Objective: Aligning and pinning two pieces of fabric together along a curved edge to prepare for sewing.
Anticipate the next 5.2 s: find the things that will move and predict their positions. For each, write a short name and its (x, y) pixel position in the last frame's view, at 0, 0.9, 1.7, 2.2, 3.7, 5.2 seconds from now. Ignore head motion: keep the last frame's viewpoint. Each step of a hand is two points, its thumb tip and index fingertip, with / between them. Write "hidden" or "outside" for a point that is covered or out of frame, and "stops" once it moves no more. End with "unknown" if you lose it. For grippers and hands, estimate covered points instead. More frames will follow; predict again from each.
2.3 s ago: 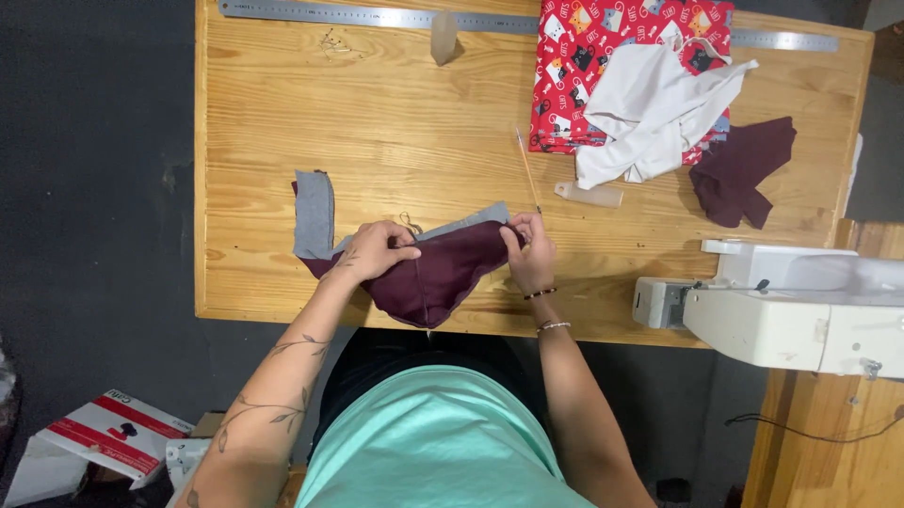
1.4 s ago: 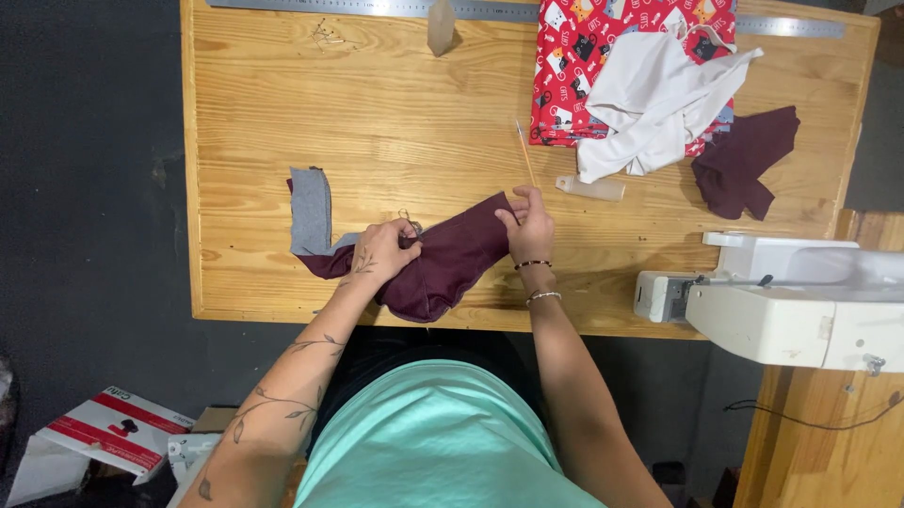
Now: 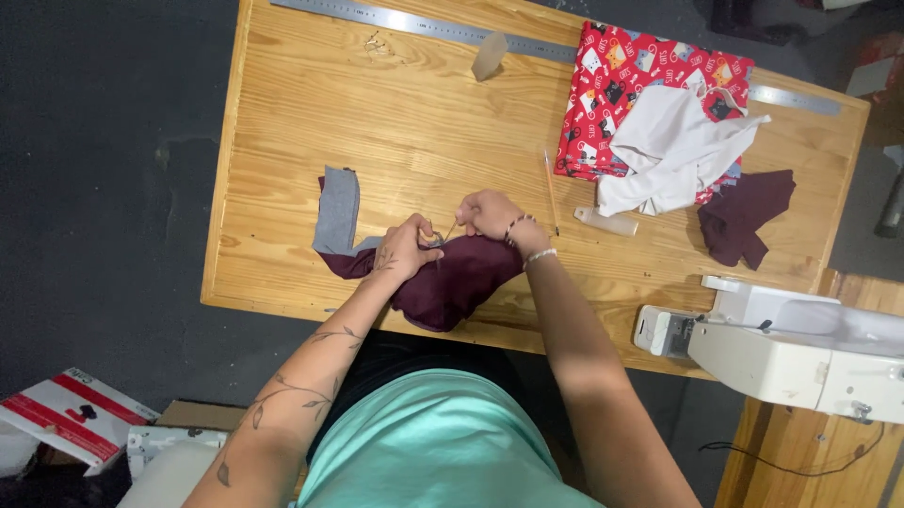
left hand: (438, 256)/(430, 237) (436, 256)/(416, 243) (437, 258)/(419, 240) (435, 259)/(417, 241) (433, 257)/(426, 234) (450, 266)/(451, 252)
right hand: (459, 214)/(460, 224) (428, 245)/(442, 231) (442, 185)/(438, 188) (462, 150)/(458, 130) (431, 150)/(438, 146) (549, 211)/(550, 206)

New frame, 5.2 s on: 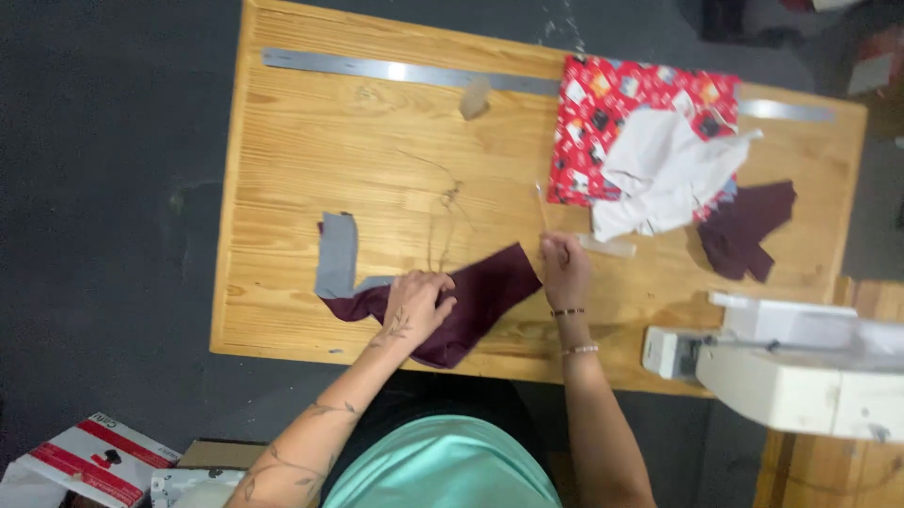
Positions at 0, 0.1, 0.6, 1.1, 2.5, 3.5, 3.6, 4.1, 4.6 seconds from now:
left hand: (449, 301)/(450, 287) (459, 298)/(462, 286) (541, 339)/(531, 291) (542, 340)/(536, 290) (514, 261)/(508, 261) (510, 263)/(515, 254) (509, 262)/(514, 253) (503, 261)/(501, 259) (477, 291)/(478, 275)
right hand: (547, 241)/(547, 236) (562, 267)/(562, 266) (551, 274)/(553, 268) (532, 260)/(532, 255) (527, 261)/(527, 257) (534, 257)/(540, 251) (530, 262)/(536, 255) (517, 262)/(522, 253) (518, 255)/(525, 247)

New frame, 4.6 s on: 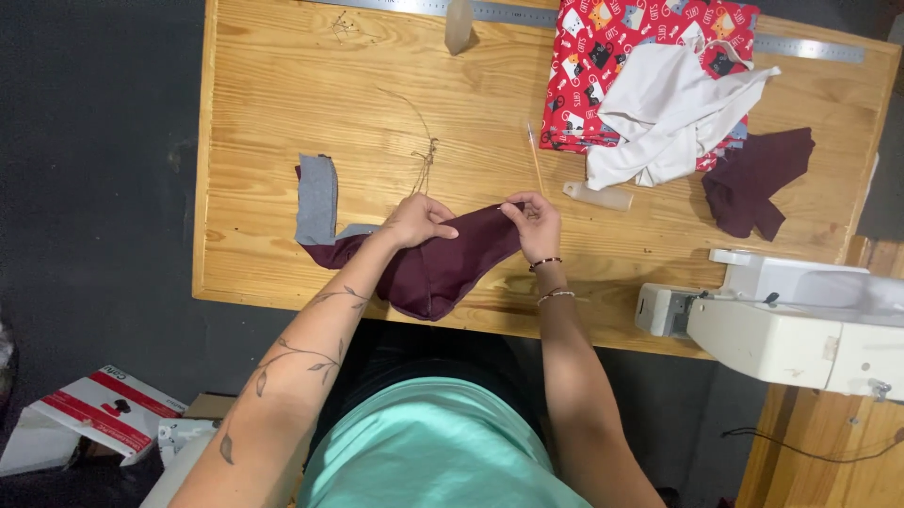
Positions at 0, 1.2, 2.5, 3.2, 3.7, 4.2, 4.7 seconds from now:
burgundy and gray layered fabric piece: (434, 267) (434, 266) (431, 276) (416, 277) (428, 267) stops
left hand: (456, 240)/(458, 225) (456, 230)/(456, 218) (450, 229)/(452, 231) (440, 212)/(435, 220) (457, 225)/(452, 220) (457, 227)/(451, 220) (446, 227)/(446, 219)
right hand: (500, 203)/(508, 195) (500, 202)/(508, 194) (385, 104)/(390, 93) (345, 68)/(355, 66) (468, 215)/(470, 211) (470, 222)/(467, 217) (462, 218)/(461, 217)

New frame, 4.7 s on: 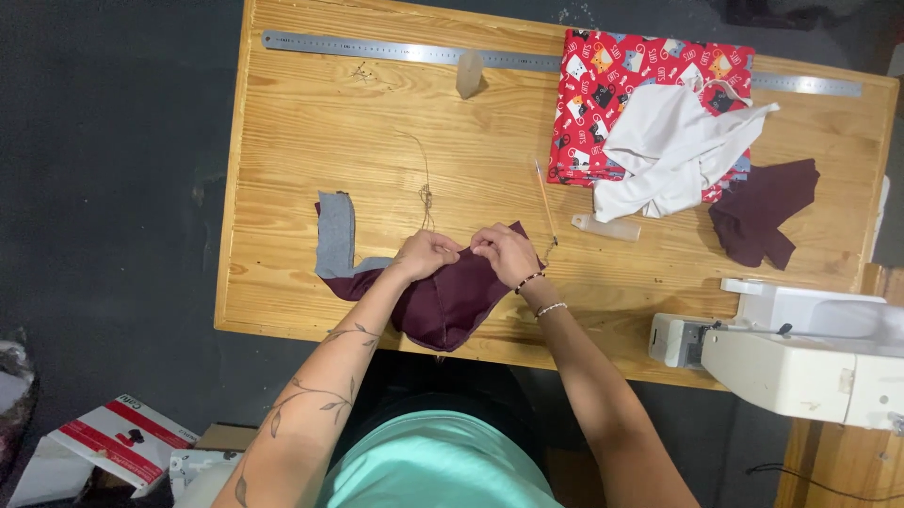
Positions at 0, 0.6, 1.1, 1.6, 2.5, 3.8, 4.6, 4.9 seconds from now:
left hand: (458, 258)/(459, 249) (464, 261)/(469, 253) (437, 275)/(436, 258) (440, 277)/(445, 259) (448, 270)/(445, 255) stops
right hand: (474, 249)/(473, 248) (464, 260)/(472, 229) (464, 257)/(464, 248) (465, 258)/(467, 247) stops

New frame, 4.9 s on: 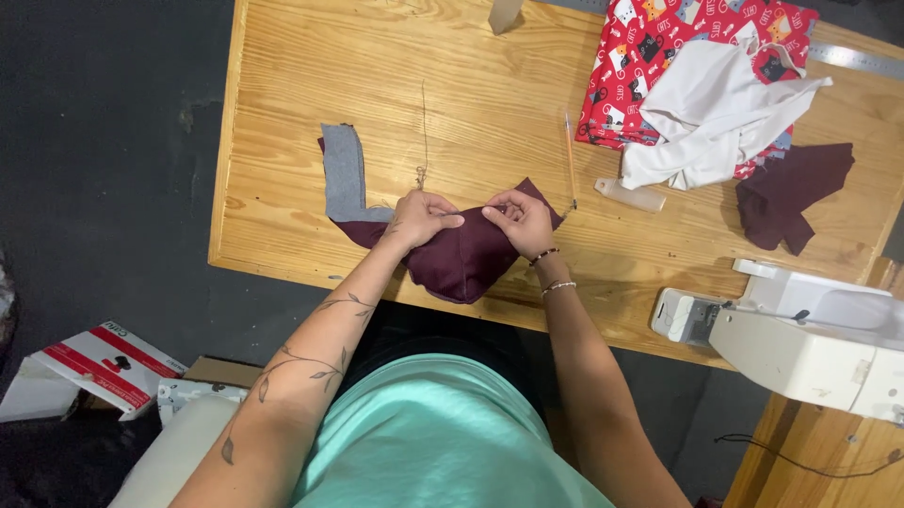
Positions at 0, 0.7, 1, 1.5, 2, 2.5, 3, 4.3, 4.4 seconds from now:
left hand: (460, 222)/(457, 210) (459, 221)/(459, 210) (460, 219)/(457, 209) (460, 218)/(457, 211) (459, 221)/(457, 213) (455, 225)/(453, 212) (451, 223)/(454, 214) (443, 243)/(451, 220) (436, 245)/(446, 219)
right hand: (485, 212)/(489, 204) (413, 66)/(415, 60) (392, 1)/outside (433, 114)/(438, 105) (474, 221)/(471, 213) (472, 225)/(469, 219) (463, 227)/(461, 222) (462, 229)/(464, 200) (452, 236)/(452, 198)

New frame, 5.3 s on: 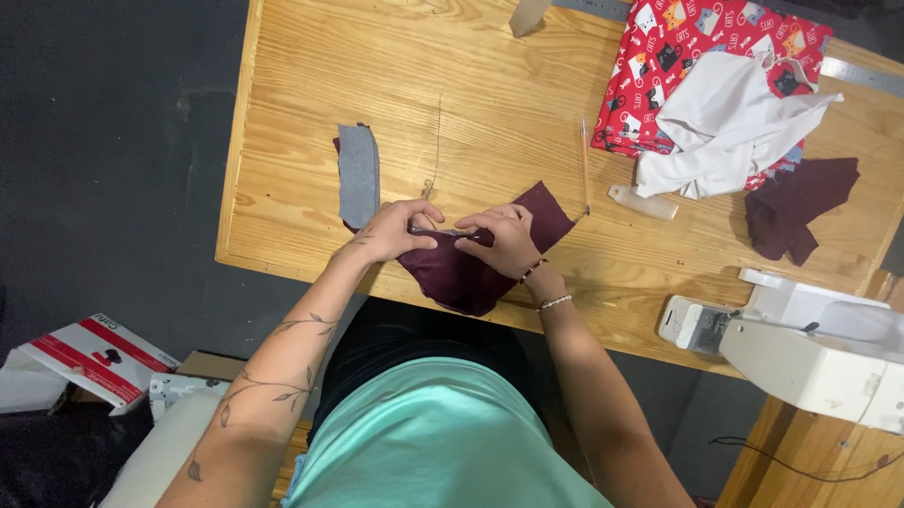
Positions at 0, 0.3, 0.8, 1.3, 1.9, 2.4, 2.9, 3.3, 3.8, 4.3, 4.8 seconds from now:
burgundy and gray layered fabric piece: (458, 268) (456, 267) (450, 270) (454, 278) (462, 274) (466, 266) (475, 257) (472, 255) (472, 257) (461, 264) (455, 265)
left hand: (434, 249)/(442, 224) (413, 250)/(410, 222) (420, 248)/(410, 241) (442, 266)/(448, 232) (448, 261)/(453, 228) (445, 258)/(440, 211) (457, 227)/(446, 181) (460, 237)/(450, 211) (461, 232)/(458, 221) (458, 238)/(458, 226) (451, 231)/(453, 229)
right hand: (456, 246)/(458, 227) (454, 244)/(457, 234) (455, 248)/(455, 238) (454, 255)/(457, 240) (453, 241)/(454, 233) (480, 193)/(477, 180) (494, 170)/(491, 157) (582, 106)/(584, 94) (502, 185)/(498, 175) (463, 231)/(459, 227) (465, 239)/(461, 233)

